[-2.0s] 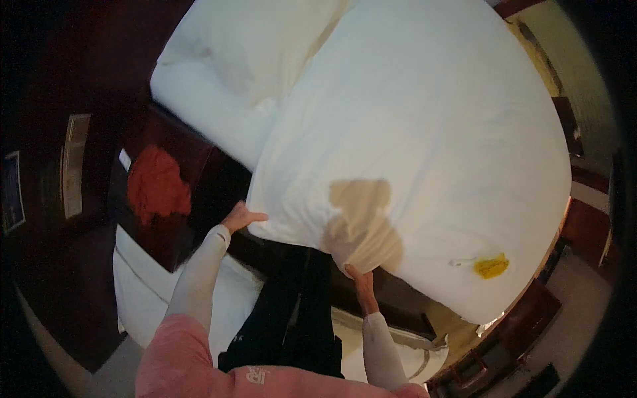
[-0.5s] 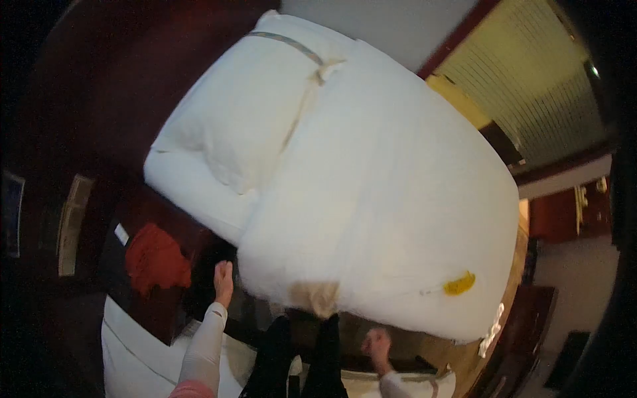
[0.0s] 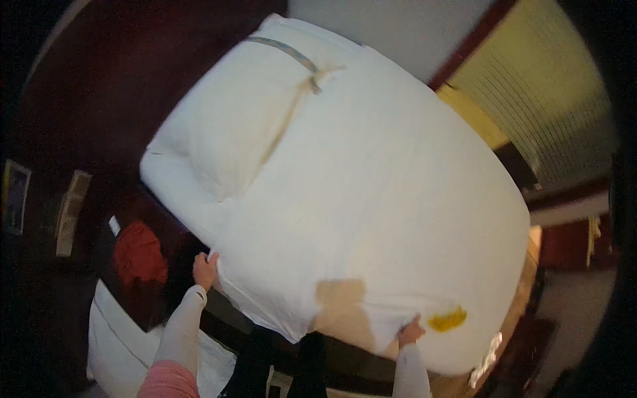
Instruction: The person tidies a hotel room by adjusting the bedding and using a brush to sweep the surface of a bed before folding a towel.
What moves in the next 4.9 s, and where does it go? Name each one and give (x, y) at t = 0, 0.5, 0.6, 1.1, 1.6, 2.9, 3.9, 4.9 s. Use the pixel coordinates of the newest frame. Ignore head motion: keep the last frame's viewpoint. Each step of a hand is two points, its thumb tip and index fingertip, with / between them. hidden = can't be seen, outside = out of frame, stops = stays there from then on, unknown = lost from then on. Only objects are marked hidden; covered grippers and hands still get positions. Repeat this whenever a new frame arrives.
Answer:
white hand brush with yellow bristles: (440, 322) (373, 257) (344, 241) (354, 121) (314, 172) (369, 337) (462, 111) (494, 261)
left hand: (216, 255)/(206, 258) (169, 168)/(176, 184) (162, 156)/(171, 171) (160, 122)/(169, 132) (123, 143)/(127, 147) (249, 199)/(248, 182) (419, 260)/(428, 251) (419, 258)/(428, 248)
right hand: (416, 312)/(417, 320) (380, 286)/(388, 282) (360, 267)/(367, 257) (357, 140)/(359, 151) (338, 202)/(346, 204) (388, 346)/(386, 343) (461, 120)/(465, 124) (453, 263)/(452, 264)

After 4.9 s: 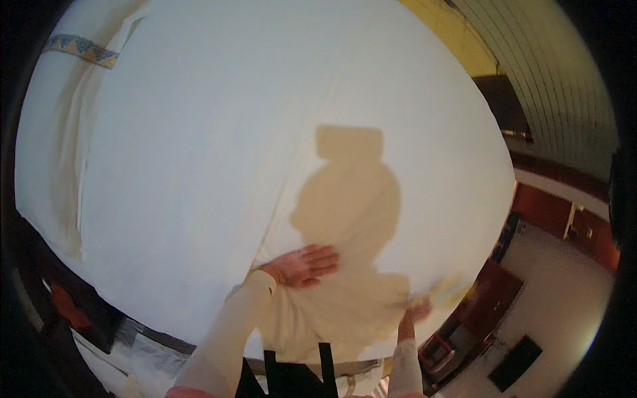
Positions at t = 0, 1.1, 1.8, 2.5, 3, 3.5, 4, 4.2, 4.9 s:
white hand brush with yellow bristles: (444, 294) (398, 361) (320, 293) (204, 360) (146, 202) (177, 195) (207, 322) (265, 333) (342, 350)
plain white duvet: (314, 169) (314, 169) (314, 169) (268, 188) (242, 223) (215, 256) (200, 314) (200, 314) (280, 263)
left hand: (320, 282)/(337, 267) (340, 208)/(342, 191) (206, 317)/(197, 307) (115, 290)/(116, 289) (138, 315)/(139, 313) (138, 302)/(138, 301) (157, 319)/(147, 312) (173, 331)/(164, 322) (217, 278)/(221, 272)
right hand: (380, 281)/(382, 278) (374, 348)/(375, 346) (341, 325)/(345, 319) (215, 356)/(214, 338) (166, 252)/(174, 247) (214, 250)/(226, 257) (229, 340)/(231, 333) (274, 336)/(282, 331) (354, 354)/(356, 361)

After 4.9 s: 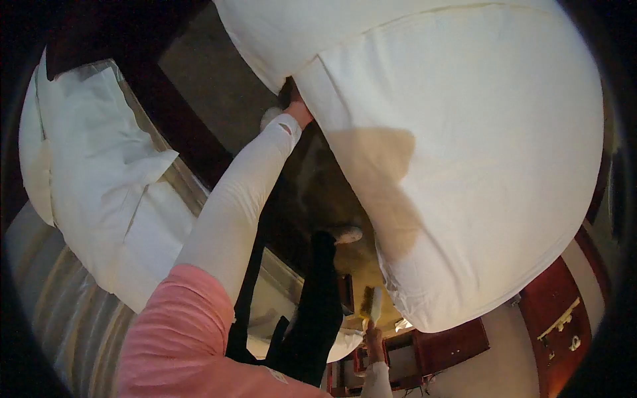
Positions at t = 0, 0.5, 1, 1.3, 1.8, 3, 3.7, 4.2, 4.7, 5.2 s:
white hand brush with yellow bristles: (374, 306) (361, 280) (381, 294) (418, 291) (436, 344) (462, 292) (458, 293) (443, 293) (511, 309) (533, 254)
plain white duvet: (443, 114) (437, 120) (452, 72) stops
left hand: (320, 70)/(325, 74) (285, 85)/(280, 86) (245, 125)/(240, 127) (312, 170)/(309, 167) (483, 256)/(501, 250) (420, 325)/(419, 320) (502, 282)/(512, 269) (477, 312)/(486, 308) (469, 314)/(476, 312) (466, 311)/(471, 305)
right hand: (371, 320)/(366, 330) (360, 313)/(369, 314) (374, 308)/(377, 308) (410, 312)/(412, 308) (416, 353)/(414, 353) (433, 321)/(431, 318) (443, 324)/(441, 321) (428, 321)/(425, 318) (498, 321)/(495, 315) (510, 286)/(507, 282)

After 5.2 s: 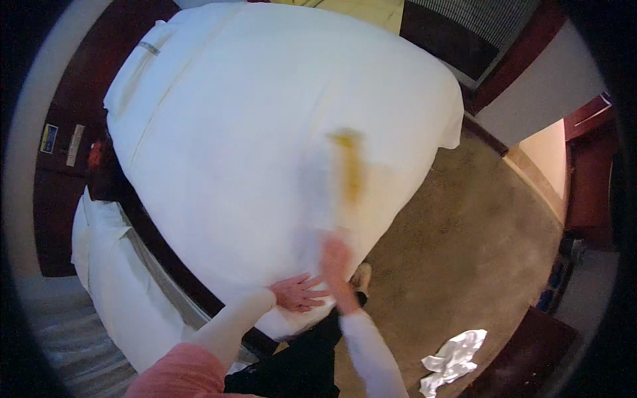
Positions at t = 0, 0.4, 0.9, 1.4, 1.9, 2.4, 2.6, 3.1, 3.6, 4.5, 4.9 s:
white hand brush with yellow bristles: (343, 181) (390, 118) (309, 115) (435, 5) (492, 102) (436, 29) (302, 1) (309, 3) outside outside (503, 163)
plain white duvet: (274, 144) (274, 144) (274, 144) (274, 144) (274, 144) (274, 144) (274, 144) (274, 144) (274, 144) (291, 37) (301, 44)
left hand: (309, 310)/(321, 302) (306, 311)/(320, 300) (396, 185)/(392, 158) (418, 173)/(417, 149) (417, 127)/(412, 125) (306, 22)/(293, 18) (332, 24)/(324, 19) (334, 33)/(327, 25) (333, 37)/(326, 29) (428, 44)/(425, 39) (439, 85)/(437, 86)
right hand: (323, 241)/(326, 241) (381, 166)/(381, 165) (347, 137)/(355, 139) (450, 21)/(448, 26) (467, 77)/(468, 82) (430, 34)/(432, 37) (329, 4)/(331, 3) (317, 3)/(324, 3) (304, 11)/(313, 16) (399, 1)/(402, 9) (510, 168)/(509, 167)

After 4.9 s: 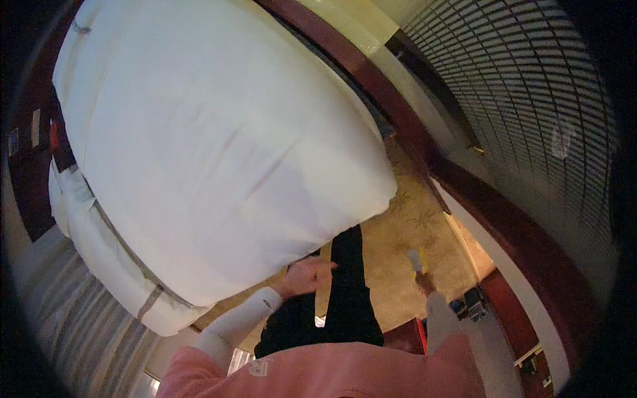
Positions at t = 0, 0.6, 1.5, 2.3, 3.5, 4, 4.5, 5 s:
white hand brush with yellow bristles: (417, 262) (231, 235) (228, 269) (228, 269) (217, 269) (261, 308) (199, 248) (186, 316)
plain white duvet: (214, 144) (159, 146) (182, 108) (212, 134) (192, 82) stops
left hand: (331, 277)/(335, 266) (258, 252)/(263, 243) (320, 237)/(305, 229) (294, 225)/(286, 251) (356, 301)/(354, 297) (362, 321)/(362, 317) (313, 334)/(312, 331) (211, 333)/(214, 329)
right hand: (415, 274)/(418, 270) (324, 258)/(328, 245) (414, 146)/(396, 148) (416, 163)/(421, 160) (243, 257)/(236, 247) (280, 301)/(268, 293) (226, 248)/(231, 238) (194, 317)/(198, 316)

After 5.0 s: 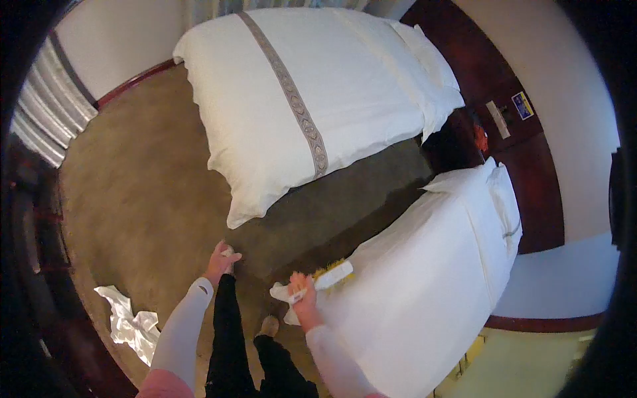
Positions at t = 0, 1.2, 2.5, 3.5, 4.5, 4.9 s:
white hand brush with yellow bristles: (328, 276) (380, 180) (451, 119) (424, 81) (463, 139) (458, 121)
white duvet with patterned stripe: (309, 95) (332, 85) (368, 65) (388, 56) (419, 70) (362, 63)
left hand: (238, 255)/(225, 241) (269, 168)/(267, 168) (428, 108)/(430, 107) (406, 79)/(401, 68) (446, 113)/(444, 114) (404, 75)/(399, 75)
right hand: (309, 276)/(301, 276) (366, 197)/(366, 205) (451, 133)/(452, 136) (437, 91)/(434, 92) (471, 152)/(472, 155) (467, 134)/(467, 137)

